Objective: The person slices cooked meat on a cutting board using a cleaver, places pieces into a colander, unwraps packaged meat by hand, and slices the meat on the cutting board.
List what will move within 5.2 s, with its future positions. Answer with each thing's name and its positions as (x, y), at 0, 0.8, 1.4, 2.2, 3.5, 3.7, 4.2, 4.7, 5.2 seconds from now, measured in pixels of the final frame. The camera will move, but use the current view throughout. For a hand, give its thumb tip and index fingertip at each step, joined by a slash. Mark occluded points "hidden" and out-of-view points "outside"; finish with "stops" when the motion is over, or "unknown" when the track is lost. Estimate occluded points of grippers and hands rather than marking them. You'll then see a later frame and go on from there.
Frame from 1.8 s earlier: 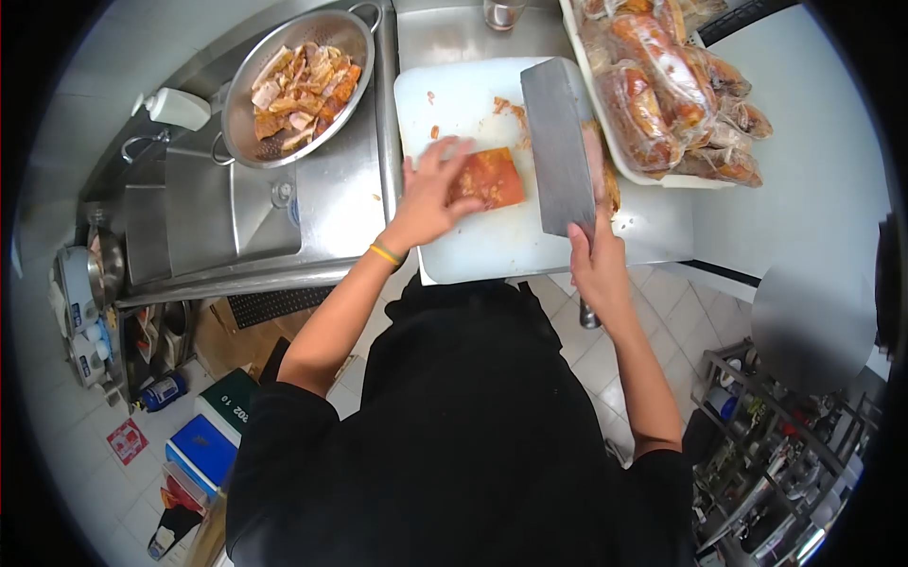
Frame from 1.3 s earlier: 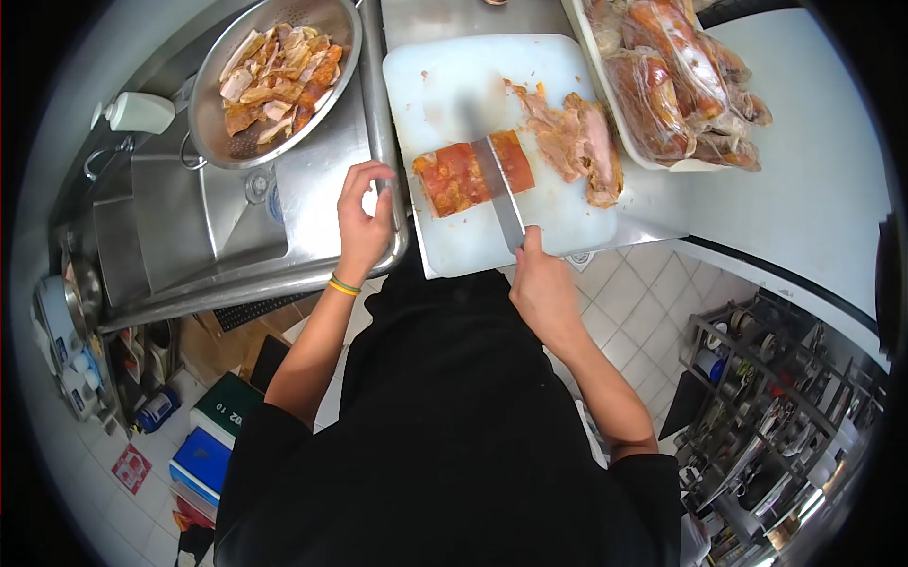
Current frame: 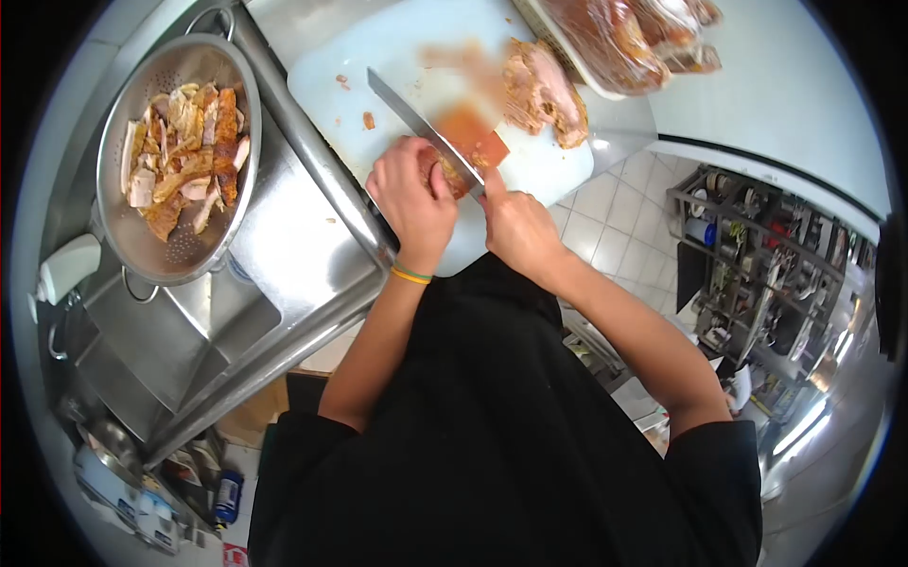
steel cleaver: (430, 136) (470, 131) (521, 192) (499, 221) (479, 174) (517, 196) (457, 189) (502, 178) (485, 213)
block of roast pork with orange skin: (447, 173) (443, 179) (455, 204) (456, 194) (437, 197) (438, 203) (431, 202) (393, 172) (356, 55)
block of roast pork with orange skin: (472, 137) (508, 123) stops
left hand: (438, 168)/(423, 142) (446, 200)/(452, 141) (479, 238)/(443, 217) (473, 196)/(452, 174) (455, 189)/(453, 186) (454, 189)/(449, 189) (440, 195)/(435, 197) (432, 186)/(386, 145) (441, 84)/(469, 17)
right hand: (492, 211)/(491, 181) (515, 172)/(514, 153) (571, 236)/(572, 218) (571, 290)/(573, 275) (528, 238)/(526, 216) (568, 261)/(563, 236) (516, 247)/(515, 225) (539, 227)/(545, 214) (549, 261)/(537, 238)

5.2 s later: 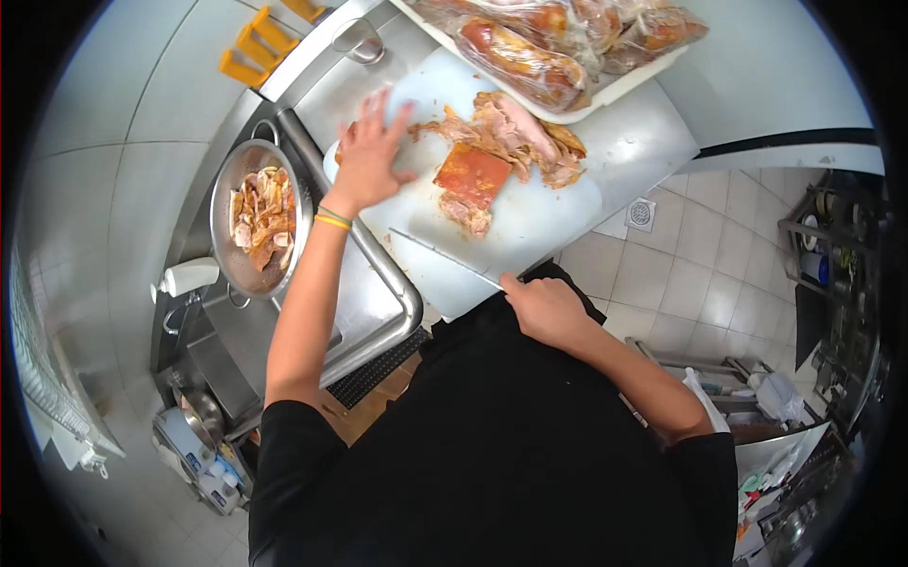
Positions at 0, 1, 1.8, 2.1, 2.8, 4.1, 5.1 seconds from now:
steel cleaver: (451, 259) (511, 208) (462, 201) (461, 231) (478, 261) (461, 182) (465, 206)
block of roast pork with orange skin: (350, 147) (367, 152) (367, 152) (367, 152) (367, 152) (367, 152) (383, 143)
block of roast pork with orange skin: (472, 173) (437, 226) (461, 238) (468, 244) (461, 239) (446, 230) (346, 147)
left hand: (401, 159)/(393, 103) (421, 216)/(410, 205) (441, 222)/(441, 215) (446, 225)/(445, 217) (457, 228)/(448, 213) (460, 240)/(438, 212) (388, 141)/(346, 117)
right hand: (524, 304)/(511, 281) (546, 266)/(552, 250) (526, 289)/(522, 268) (527, 312)/(522, 293) (523, 330)/(526, 322) (483, 212)/(487, 204) (489, 251)/(490, 238)

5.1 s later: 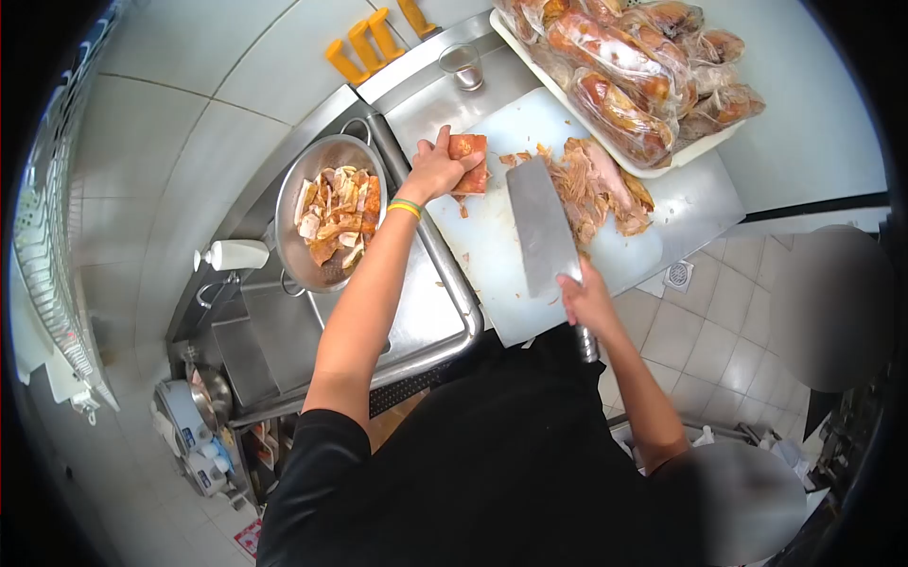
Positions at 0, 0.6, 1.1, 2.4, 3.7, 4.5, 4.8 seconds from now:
steel cleaver: (543, 234) (514, 238) (330, 339) (372, 366) (608, 255) (605, 233) (591, 240)
block of roast pork with orange skin: (468, 163) (472, 187) (278, 320) hidden hidden hidden hidden
block of roast pork with orange skin: (437, 159) (446, 170) (257, 363) hidden hidden hidden hidden
pile of meat trimmings: (599, 189) (599, 189) (599, 189) (599, 189) (575, 199) (565, 180) (567, 187)
left hand: (483, 161)/(442, 131) (454, 189)/(442, 159) (247, 360)/(245, 344) (283, 369)/(285, 352) (581, 201)/(601, 172) (571, 177)/(565, 143) (600, 194)/(591, 155)
right hand: (560, 278)/(561, 267) (525, 282)/(529, 266) (351, 394)/(360, 368) (394, 415)/(402, 399) (585, 294)/(594, 291) (586, 271)/(591, 269) (583, 260)/(591, 257)

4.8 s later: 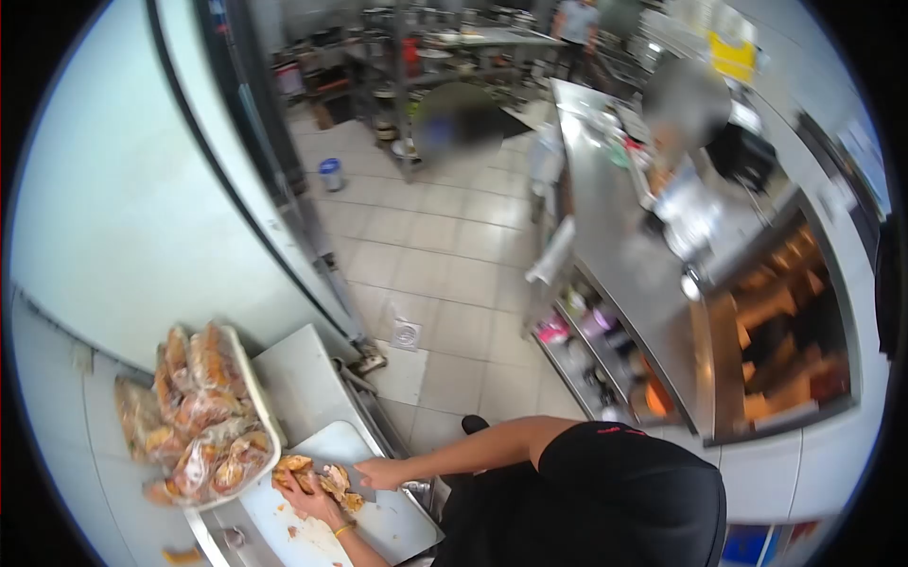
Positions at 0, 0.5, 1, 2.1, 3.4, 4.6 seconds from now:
steel cleaver: (345, 476) (336, 486) outside (376, 456) (327, 476) (325, 470)
pile of meat trimmings: (315, 481) (306, 492) outside outside stops
left hand: (304, 474)/(279, 473) (316, 492)/(289, 496) outside (337, 533)/(322, 520) (196, 556)/(188, 566) (163, 450)/(153, 420)
right hand: (360, 484)/(360, 474) (363, 490)/(359, 488) outside (410, 458)/(408, 457) (352, 451)/(353, 446) (343, 443)/(347, 442)

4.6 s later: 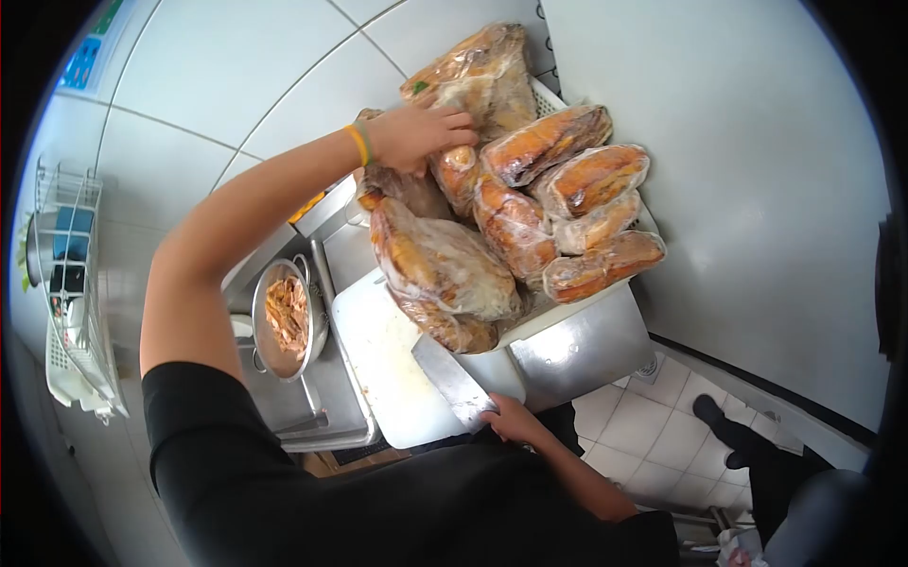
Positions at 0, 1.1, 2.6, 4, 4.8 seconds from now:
steel cleaver: (454, 383) (457, 388) (492, 375) (468, 360) (447, 312)
large slab of roast pork: (457, 170) (446, 170) (384, 369) (368, 369) (360, 375)
clear plastic wrap: (457, 170) (446, 170) (384, 369) (368, 369) (358, 377)
left hand: (423, 170)/(463, 144) (419, 152)/(448, 150) (334, 391)/(334, 365) (362, 357)/(376, 345) (352, 367)/(361, 361)
right hand: (481, 415)/(484, 413) (481, 410)/(488, 411) (499, 421)/(498, 413) (463, 430)/(467, 420) (375, 364)/(376, 346)

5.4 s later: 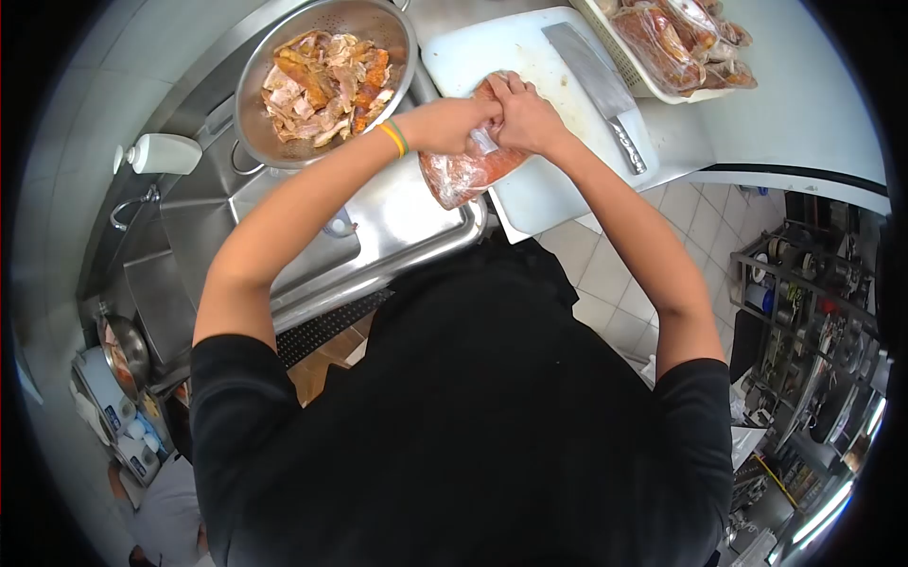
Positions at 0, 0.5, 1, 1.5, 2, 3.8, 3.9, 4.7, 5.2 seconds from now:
steel cleaver: (590, 75) (590, 75) (590, 75) (590, 75) (590, 75) (590, 75) (590, 75) (593, 52) (622, 111)
pile of meat trimmings: (321, 86) (321, 86) (321, 86) (321, 86) (321, 86) (343, 87) (343, 90) (323, 69) (323, 69)
steel colander of meat pieces: (326, 79) (326, 79) (326, 79) (326, 79) (326, 79) (369, 75) (362, 85) (319, 74) (319, 74)
large slab of roast pork: (477, 149) (498, 142) (555, 89) (560, 94) (516, 123) (568, 96) (568, 96) (559, 92) (546, 111)
clear plastic wrap: (474, 152) (489, 141) (549, 88) (598, 81) (633, 90) hidden hidden hidden hidden
left hand: (476, 141)/(498, 121) (477, 150)/(480, 130) (497, 133)/(496, 112) (539, 73)/(539, 76) (456, 116)/(472, 116) (302, 157)/(301, 147) (305, 144)/(304, 135) (547, 70)/(530, 46) (553, 103)/(532, 87)
right hand: (500, 122)/(494, 83) (529, 97)/(516, 75) (617, 49)/(609, 40) (604, 73)/(593, 70) (686, 62)/(649, 33) (556, 348)/(560, 343) (534, 363)/(533, 363) (616, 126)/(623, 107) (642, 162)/(643, 135)

